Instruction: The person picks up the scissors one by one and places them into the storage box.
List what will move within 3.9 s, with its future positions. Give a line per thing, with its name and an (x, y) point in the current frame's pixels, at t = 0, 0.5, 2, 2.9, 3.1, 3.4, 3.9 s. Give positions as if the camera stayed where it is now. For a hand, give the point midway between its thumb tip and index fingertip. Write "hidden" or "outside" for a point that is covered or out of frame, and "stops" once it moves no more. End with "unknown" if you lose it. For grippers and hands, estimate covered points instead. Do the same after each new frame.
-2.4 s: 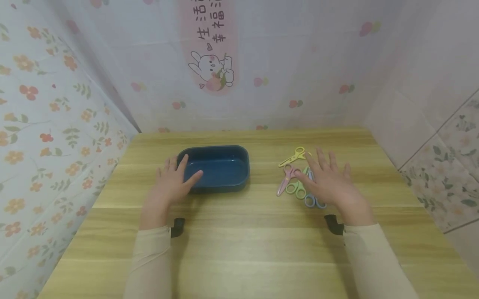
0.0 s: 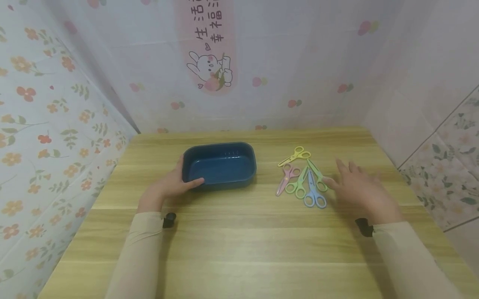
green scissors: (318, 175) (320, 176) (323, 169) (293, 151) (282, 147) (263, 143) (239, 141)
right hand: (334, 168) (333, 192) (338, 178) (303, 168) (294, 162) (278, 159) (254, 157)

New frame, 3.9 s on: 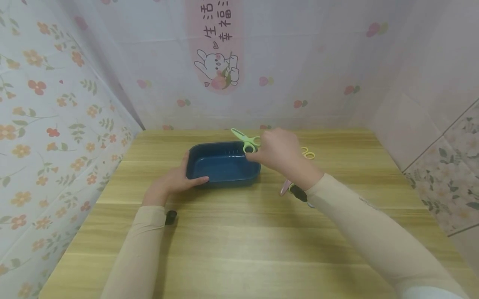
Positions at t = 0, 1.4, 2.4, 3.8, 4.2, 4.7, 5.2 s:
green scissors: (246, 140) (210, 160) (208, 170) (214, 171) stops
right hand: (260, 156) (220, 171) (212, 168) (279, 123) (306, 129) (313, 148) (309, 157)

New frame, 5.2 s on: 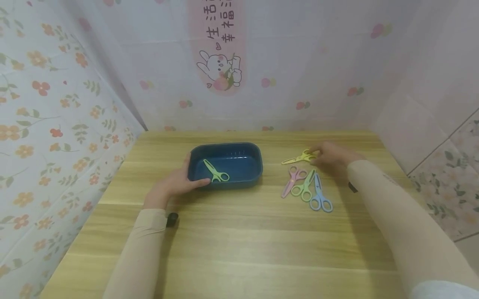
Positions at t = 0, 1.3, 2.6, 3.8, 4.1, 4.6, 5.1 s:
yellow scissors: (301, 158) (300, 154) (297, 141) (231, 134) (221, 148) (215, 163) (218, 168)
right hand: (312, 158) (312, 156) (308, 138) (238, 134) (229, 144) (221, 159) (222, 163)

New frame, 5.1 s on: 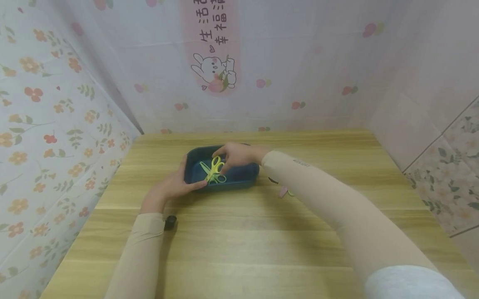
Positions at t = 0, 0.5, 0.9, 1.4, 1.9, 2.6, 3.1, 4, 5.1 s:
blue scissors: (317, 198) (317, 198) (317, 198) (317, 198) (317, 198) (317, 198) (317, 198) (317, 198) (327, 189)
right hand: (218, 165) (217, 161) (216, 155) (219, 147) (228, 139) (256, 130) (271, 141) (310, 179) (328, 199)

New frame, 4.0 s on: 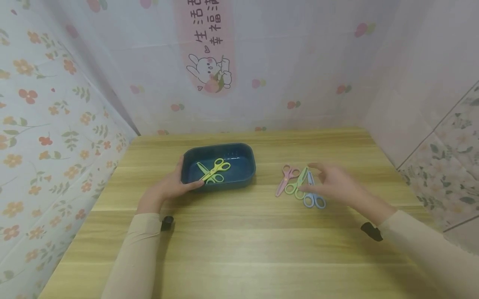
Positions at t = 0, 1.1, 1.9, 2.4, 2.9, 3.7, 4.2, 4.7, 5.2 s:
blue scissors: (312, 189) (320, 184) (323, 182) (325, 179) (309, 156) (269, 149) (250, 158) (238, 167) (232, 168)
right hand: (306, 177) (324, 196) (335, 198) (335, 193) (321, 163) (280, 156) (262, 165) (250, 172) (242, 173)

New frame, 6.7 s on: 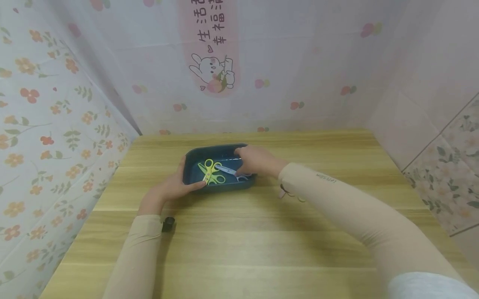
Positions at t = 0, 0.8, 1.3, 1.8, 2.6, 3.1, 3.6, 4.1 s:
green scissors: (301, 187) (301, 187) (301, 187) (301, 187) (309, 182) (323, 170) stops
right hand: (238, 165) (246, 153) (274, 158) (294, 189) (310, 198) (326, 185) (338, 179) (337, 184)

